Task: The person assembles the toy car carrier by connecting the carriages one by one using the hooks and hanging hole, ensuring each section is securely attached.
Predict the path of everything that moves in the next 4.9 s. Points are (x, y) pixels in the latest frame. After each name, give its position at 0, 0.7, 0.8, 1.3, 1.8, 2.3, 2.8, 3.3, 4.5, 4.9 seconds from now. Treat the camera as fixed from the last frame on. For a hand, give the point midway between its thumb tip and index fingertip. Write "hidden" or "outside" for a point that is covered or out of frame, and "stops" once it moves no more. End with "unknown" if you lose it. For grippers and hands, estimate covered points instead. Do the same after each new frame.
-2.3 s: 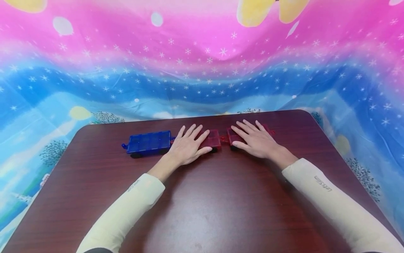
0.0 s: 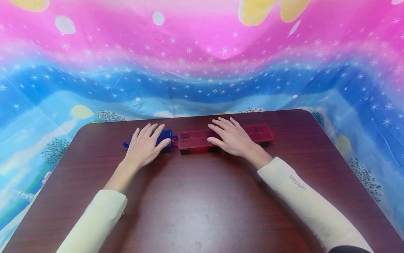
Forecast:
left hand: (168, 132) (163, 136) (164, 136) (164, 137) (163, 138) (163, 137) (160, 136) (161, 136) stops
right hand: (210, 133) (202, 136) (202, 137) (197, 136) (195, 138) unknown

